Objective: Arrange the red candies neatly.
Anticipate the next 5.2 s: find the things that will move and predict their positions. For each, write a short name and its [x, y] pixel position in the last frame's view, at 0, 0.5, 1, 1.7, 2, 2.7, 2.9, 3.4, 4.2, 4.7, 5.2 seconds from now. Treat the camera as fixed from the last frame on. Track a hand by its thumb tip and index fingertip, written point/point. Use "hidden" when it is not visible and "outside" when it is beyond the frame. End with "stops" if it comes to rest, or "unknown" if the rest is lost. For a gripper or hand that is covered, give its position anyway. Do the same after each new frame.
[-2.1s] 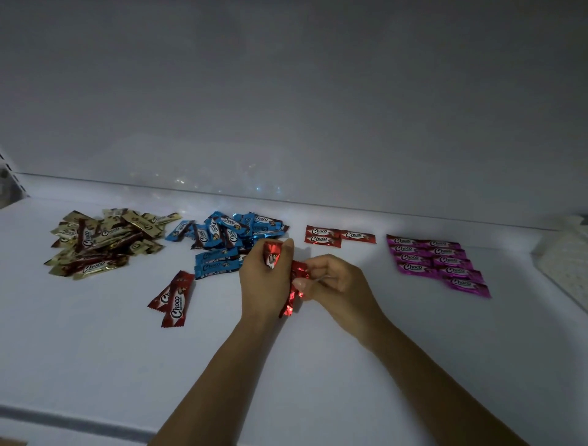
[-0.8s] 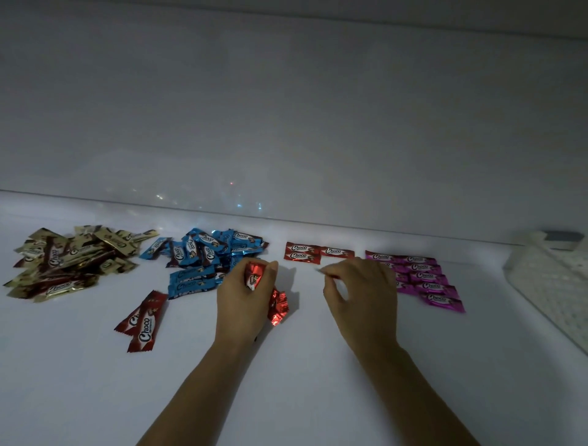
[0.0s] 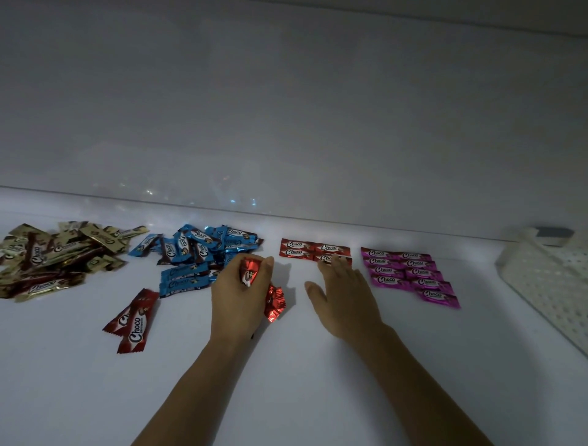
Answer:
red Choco candy: hidden hidden [278, 277] [304, 275] [314, 249] [296, 275] [292, 297] [289, 260] [295, 261] stops
red Choco candy: hidden hidden hidden hidden hidden hidden hidden hidden [270, 274] [280, 261] [292, 265]
right hand: [308, 279]/[320, 253] [303, 271]/[309, 255] [285, 280]/[283, 291] [317, 268]/[314, 271] [325, 261]/[322, 262] [303, 281]/[302, 280] [290, 306]/[286, 298] [284, 281]/[287, 254] [283, 276]/[280, 276] [294, 264]/[287, 260] [304, 258]/[305, 248]

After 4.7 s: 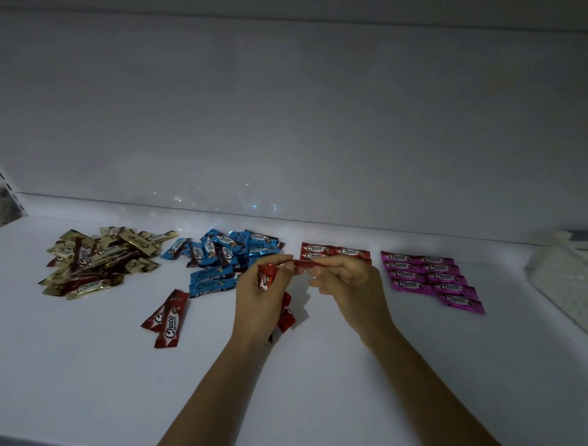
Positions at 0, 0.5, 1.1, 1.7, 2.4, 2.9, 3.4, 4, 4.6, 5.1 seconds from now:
bunch of red candies: [276, 293] [278, 294] [283, 294] [283, 293] [281, 291] [267, 280] stops
red Choco candy: [301, 265] [314, 269] [350, 268] [344, 273] [347, 267] hidden hidden [356, 269] stops
red Choco candy: hidden hidden hidden hidden hidden [303, 263] [303, 266] [319, 282] [318, 284] [315, 276]
left hand: [288, 264]/[292, 255] [291, 271]/[296, 268] [293, 268]/[296, 266] [293, 266]/[295, 266] [288, 262]/[291, 267] [275, 257]/[278, 258] [283, 264]/[286, 264] [284, 264]/[287, 268] [283, 263]/[286, 266] [279, 264]/[285, 263]
right hand: [314, 268]/[308, 264] [324, 262]/[325, 253] [363, 264]/[360, 258] [360, 263]/[352, 254] [336, 271]/[335, 267] [315, 266]/[312, 267] [314, 274]/[310, 262] [324, 274]/[311, 265] [332, 306]/[318, 290] [318, 303]/[307, 288]

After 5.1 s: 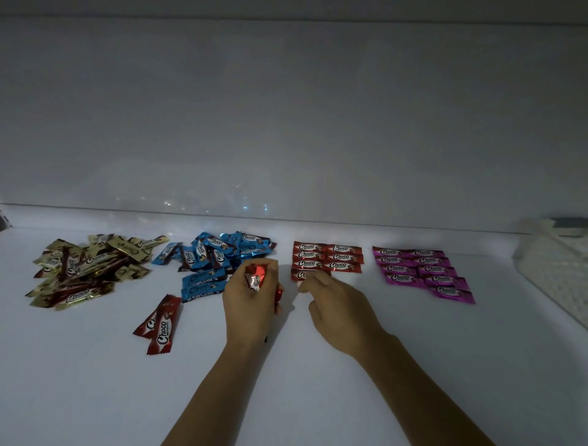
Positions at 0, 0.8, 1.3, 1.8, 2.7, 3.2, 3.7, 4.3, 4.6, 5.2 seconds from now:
bunch of red candies: [261, 280] [249, 276] [261, 276] [279, 284] [309, 298] [309, 299] [283, 279] [275, 279] [271, 279] [268, 282]
red Choco candy: hidden [268, 310] [303, 262] [314, 259] [338, 273] [334, 276] hidden hidden hidden hidden
red Choco candy: hidden hidden hidden hidden hidden hidden hidden [304, 260] [305, 265] [312, 287]
left hand: [270, 264]/[275, 263] [260, 253]/[264, 256] [274, 255]/[285, 257] [303, 278]/[301, 280] [315, 285]/[314, 266] [312, 288]/[313, 273] [279, 256]/[290, 247] [272, 256]/[290, 272] [288, 266]/[296, 272] [279, 274]/[289, 274]
right hand: [311, 301]/[300, 287] [265, 308]/[263, 310] [305, 271]/[305, 260] [316, 257]/[315, 258] [348, 272]/[334, 257] [338, 280]/[325, 260] [309, 269]/[304, 272] [311, 263]/[310, 260] [313, 261]/[307, 270] [302, 288]/[300, 262]

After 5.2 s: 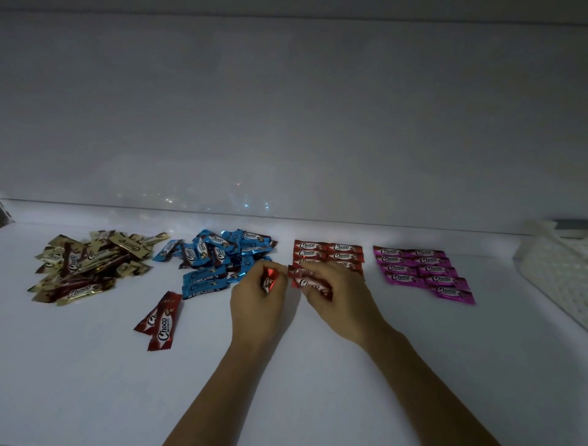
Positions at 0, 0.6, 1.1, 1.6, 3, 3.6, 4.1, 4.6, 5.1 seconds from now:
red Choco candy: hidden hidden [283, 283] [308, 267] [335, 288] [334, 283] [342, 286] stops
red Choco candy: [164, 326] [164, 326] [164, 326] [164, 326] [164, 326] [164, 326] [165, 312] [231, 300] [311, 273]
red Choco candy: [150, 320] [150, 320] [150, 320] [150, 320] [150, 320] [150, 320] [179, 313] [211, 306] [269, 290]
left hand: [279, 272]/[290, 272] [278, 257]/[281, 274] [265, 252]/[302, 248] [296, 270]/[309, 255] [302, 294]/[308, 284] [301, 286]/[305, 277] [182, 306]/[142, 277] [234, 303]/[232, 287] [288, 279]/[292, 298]
right hand: [303, 287]/[300, 261] [308, 295]/[304, 280] [271, 296]/[274, 282] [308, 277]/[304, 260] [334, 275]/[329, 277] [326, 271]/[327, 269] [218, 325]/[215, 323] [248, 300]/[244, 291] [328, 273]/[324, 277]

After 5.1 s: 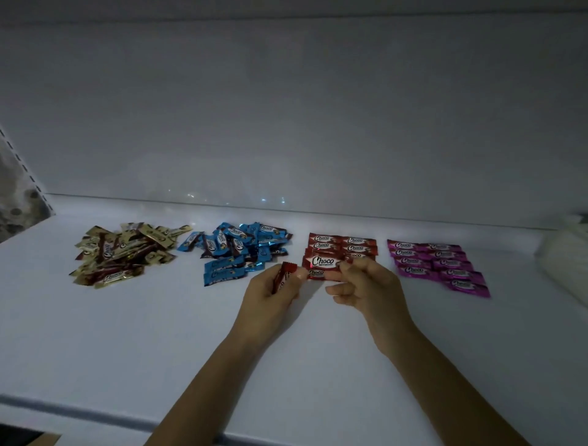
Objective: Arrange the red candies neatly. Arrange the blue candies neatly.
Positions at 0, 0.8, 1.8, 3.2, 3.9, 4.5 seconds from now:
red Choco candy: [324, 262] [314, 286] hidden [314, 286] stops
red Choco candy: [284, 277] [273, 264] [325, 273] hidden [354, 290] [354, 290]
left hand: [302, 267]/[306, 286] [275, 264]/[281, 263] [310, 287]/[316, 285] [290, 289]/[289, 271] [222, 291]/[194, 246] [229, 293]/[195, 241]
right hand: [341, 263]/[337, 267] [317, 306]/[317, 285] [339, 268]/[338, 282] [323, 289]/[328, 290] [224, 271]/[229, 252] [227, 237]/[248, 229]

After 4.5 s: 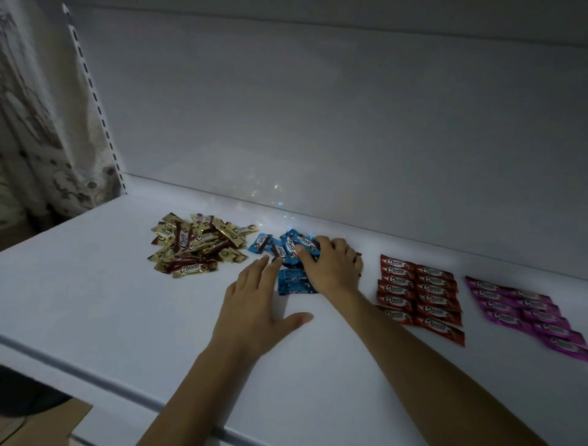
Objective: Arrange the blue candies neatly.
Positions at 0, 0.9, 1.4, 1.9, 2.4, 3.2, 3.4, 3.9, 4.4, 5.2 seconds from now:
pile of blue candies: [296, 257] [294, 257] [305, 263] [279, 296] [287, 290] [272, 311] [265, 312] [256, 304] stops
handful of blue candies: hidden hidden hidden hidden hidden hidden hidden [252, 255] [237, 233] [265, 231]
left hand: [313, 309]/[279, 248] [318, 289]/[295, 227] [318, 291]/[316, 245] [297, 326]/[289, 254] [290, 321]/[294, 261] [278, 305]/[289, 276] [271, 281]/[283, 275] [260, 249]/[267, 253] [235, 211]/[244, 212] [264, 215]/[273, 224]
right hand: [301, 246]/[317, 240] [309, 244]/[320, 239] [313, 250]/[312, 247] [286, 268]/[286, 269] [295, 238]/[306, 233] [300, 276]/[295, 269] [294, 269]/[285, 270] [283, 278]/[290, 280] [283, 268]/[280, 272] [275, 240]/[272, 228]

